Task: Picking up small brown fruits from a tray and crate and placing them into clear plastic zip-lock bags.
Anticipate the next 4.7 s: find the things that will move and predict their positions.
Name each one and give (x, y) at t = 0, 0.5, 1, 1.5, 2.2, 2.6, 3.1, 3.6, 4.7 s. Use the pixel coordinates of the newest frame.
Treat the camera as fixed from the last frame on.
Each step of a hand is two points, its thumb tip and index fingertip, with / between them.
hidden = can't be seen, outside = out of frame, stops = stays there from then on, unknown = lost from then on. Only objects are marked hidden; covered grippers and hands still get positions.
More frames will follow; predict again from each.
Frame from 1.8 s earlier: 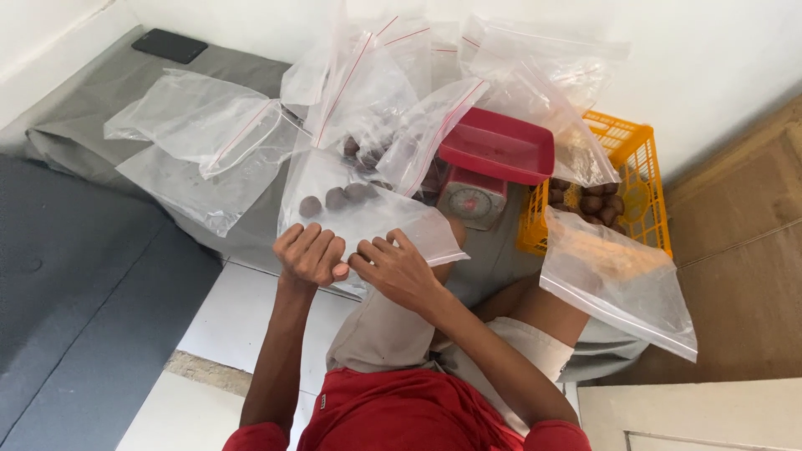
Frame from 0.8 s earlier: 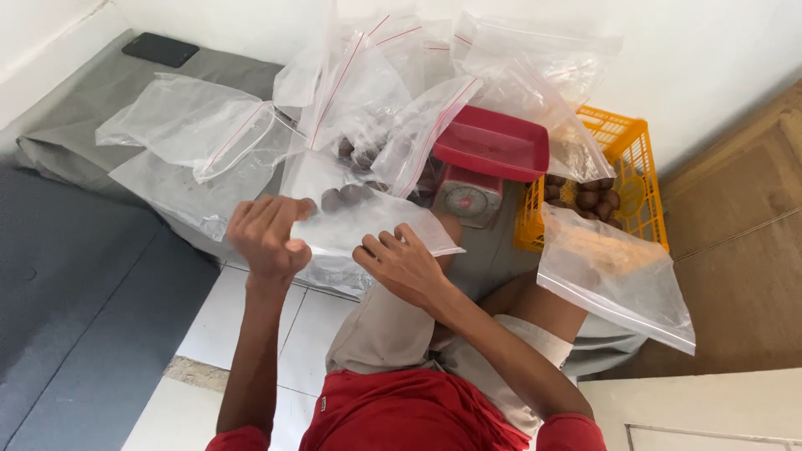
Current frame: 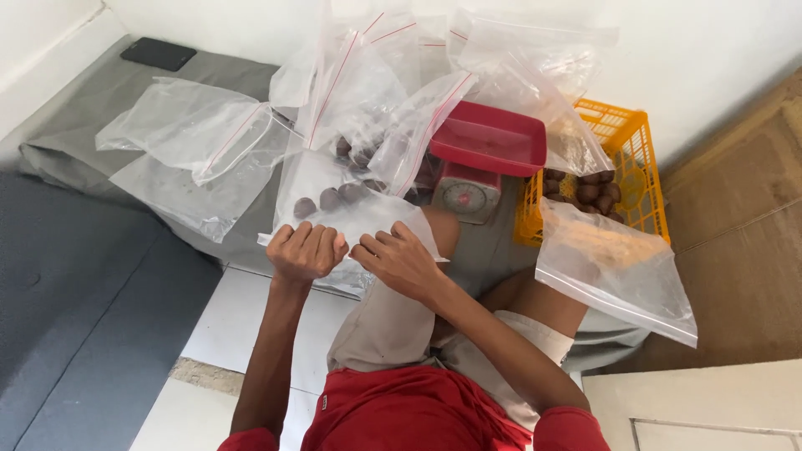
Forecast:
clear zip-lock bag with brown fruits: (348, 213) (341, 213) (334, 202) (338, 207) (340, 212) (343, 211) (343, 210) (344, 209) (350, 195)
left hand: (341, 239)/(326, 248) (322, 233)/(317, 246) (363, 228)/(346, 209) (368, 232)/(346, 241) (362, 245)/(346, 252) (362, 243)/(345, 252) (358, 239)/(341, 247) (355, 237)/(339, 245) (341, 230)/(324, 222)
right hand: (363, 255)/(363, 256) (376, 256)/(379, 258) (383, 242)/(377, 239) (383, 248)/(382, 246) (393, 255)/(394, 259) (403, 257)/(406, 261) (414, 259)/(418, 260) (424, 259)/(432, 260) (433, 214)/(446, 216)

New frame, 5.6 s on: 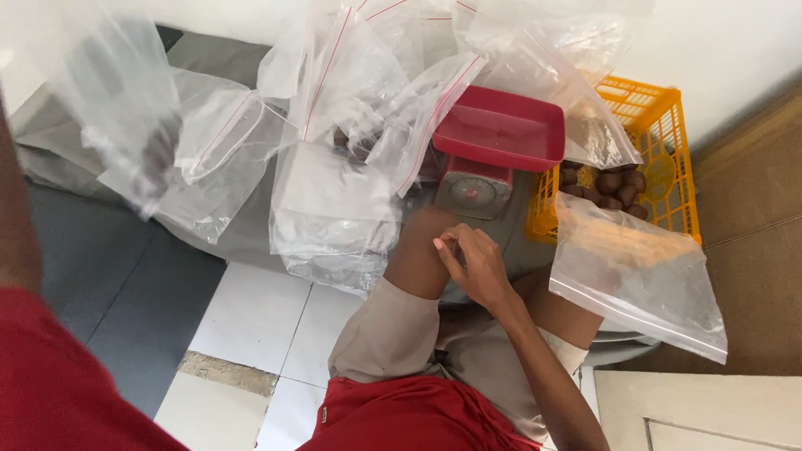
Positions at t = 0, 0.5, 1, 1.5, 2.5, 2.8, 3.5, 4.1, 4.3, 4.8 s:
clear zip-lock bag with brown fruits: (306, 85) (296, 42) (315, 30) stops
small brown fruit: hidden hidden hidden hidden hidden (572, 179) (614, 75) (514, 84) (491, 108) hidden
right hand: (436, 243)/(440, 240) (454, 285)/(457, 285) (522, 262)/(525, 258) (610, 187)/(616, 186) (541, 190)/(547, 173) (569, 190)/(594, 178) (634, 78)/(625, 69) (593, 71)/(584, 67) (624, 85)/(617, 79) (629, 159)/(645, 162)

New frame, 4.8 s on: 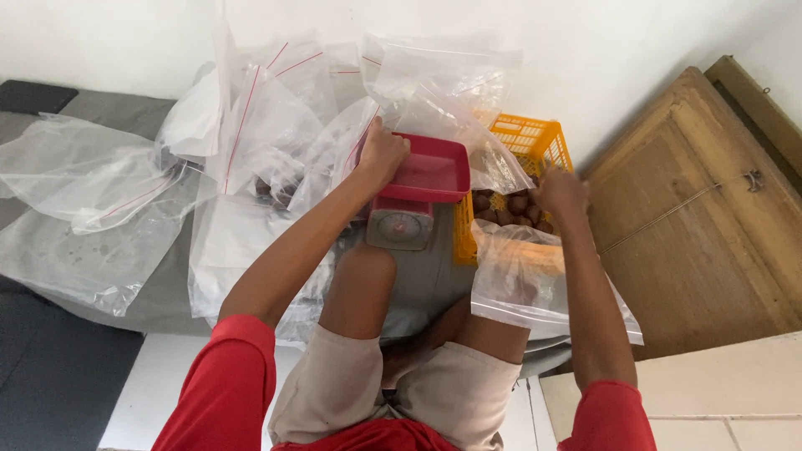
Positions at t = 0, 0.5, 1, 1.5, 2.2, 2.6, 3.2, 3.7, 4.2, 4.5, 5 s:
small brown fruit: hidden hidden hidden hidden hidden (551, 110) (453, 113) (438, 143) (430, 160) (427, 162) (424, 166)
left hand: (392, 152)/(397, 154) (388, 154)/(394, 156) (397, 152)/(405, 149) (398, 155)/(412, 143) (410, 150)/(425, 134) (472, 134)/(480, 86) (454, 135)/(460, 96) (426, 161)/(430, 147) (427, 166)/(430, 151) (423, 162)/(431, 140) (416, 154)/(432, 132)
right hand: (530, 184)/(544, 185) (477, 211)/(488, 201) (479, 216)/(486, 196) (475, 219)/(479, 200) (517, 175)/(521, 185) (574, 104)/(546, 119) (478, 101)/(467, 119) (539, 145)/(542, 149) (491, 221)/(487, 205) (485, 221)/(484, 204) (492, 224)/(489, 207)

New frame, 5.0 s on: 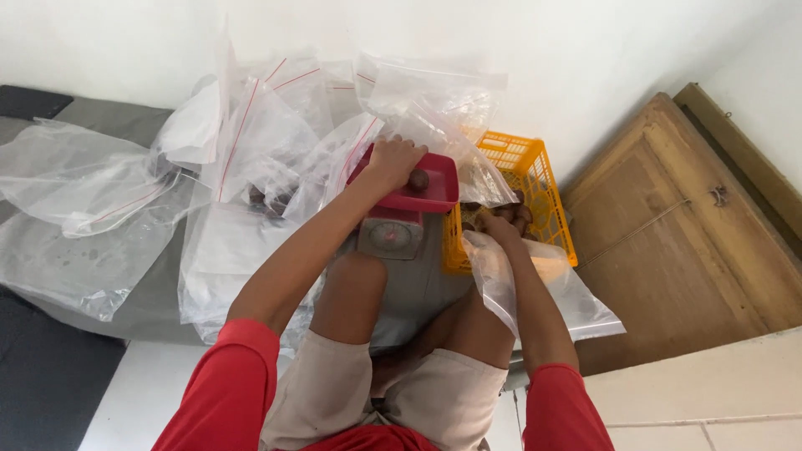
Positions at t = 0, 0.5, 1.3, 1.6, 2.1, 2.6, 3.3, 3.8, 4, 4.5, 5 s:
small brown fruit: hidden hidden (543, 149) (481, 133) (393, 172) (391, 186) (389, 185) (379, 186) stops
small brown fruit: hidden hidden hidden hidden hidden hidden hidden (522, 196) (538, 157) (479, 134) (423, 173)
left hand: (406, 172)/(423, 151) (410, 168)/(425, 149) (458, 152)/(464, 131) (491, 158)/(484, 124) (388, 181)/(387, 161) (385, 180)/(386, 177) (383, 187)/(384, 182) (393, 168)/(407, 153) (429, 163)/(447, 137) (483, 161)/(482, 115) (421, 189)/(431, 155)
right hand: (480, 241)/(477, 225) (473, 228)/(462, 215) (531, 160)/(561, 143) (477, 152)/(502, 118) (510, 164)/(533, 140) (497, 231)/(508, 223) (503, 243)/(505, 246) (518, 193)/(529, 194) (553, 153)/(548, 162) (496, 135)/(491, 135) (485, 148)/(489, 136)

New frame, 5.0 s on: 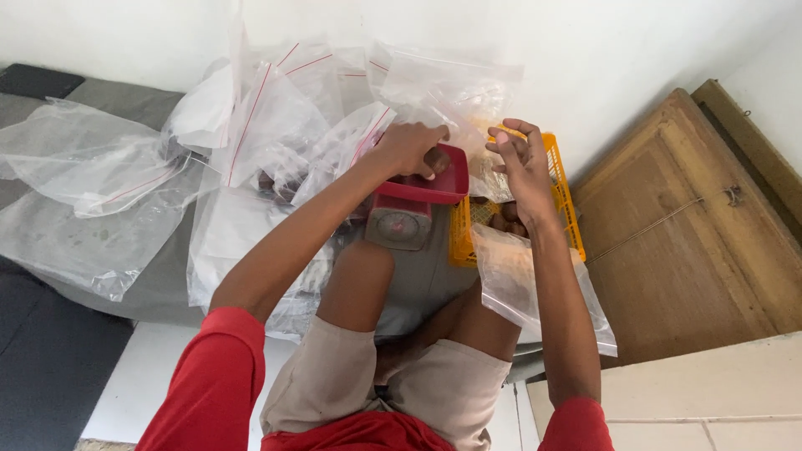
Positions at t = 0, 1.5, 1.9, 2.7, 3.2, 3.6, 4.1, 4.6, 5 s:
small brown fruit: (435, 160) hidden (413, 177) stops
empty clear zip-lock bag: hidden (264, 248) (264, 248) (263, 242) (271, 244) (273, 245) (282, 248) (271, 283) (294, 351)
left hand: (432, 177)/(443, 142) (292, 234)/(296, 219) (273, 267)/(279, 254) (273, 233)/(277, 231) (296, 211)/(293, 208) (295, 204)/(291, 203) (293, 195)/(288, 199) (288, 201)/(286, 201) (246, 234)/(278, 217)
right hand: (500, 134)/(504, 123) (366, 193)/(368, 177) (303, 249)/(293, 235) (304, 245)/(303, 250) (306, 250)/(305, 256) (310, 255)/(308, 265) (294, 293)/(287, 286) (305, 349)/(284, 329) (364, 285)/(355, 277)

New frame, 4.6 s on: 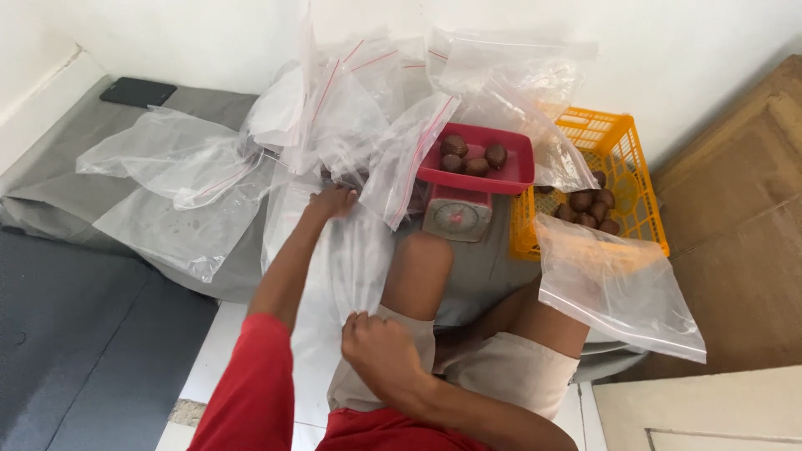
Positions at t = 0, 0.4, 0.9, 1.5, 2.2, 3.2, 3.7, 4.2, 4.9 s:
empty clear zip-lock bag: (345, 269) (380, 334) (454, 268) (453, 259) (396, 270) (394, 261) (395, 263) (391, 279) (389, 270)
left hand: (354, 193)/(352, 193) (325, 223)/(350, 207) outside/(384, 357) (344, 352)/(335, 305) (369, 350)/(336, 287) (367, 342)/(361, 328) (346, 337)/(348, 335) (342, 354)/(329, 338) (304, 316)/(299, 301)
right hand: (374, 334)/(355, 314) (439, 274)/(431, 265) (565, 184)/(574, 207) (559, 146)/(559, 152) (406, 367)/(412, 316) (403, 327)/(409, 322) (401, 334)/(403, 332) (471, 298)/(468, 284) (474, 289)/(483, 280)

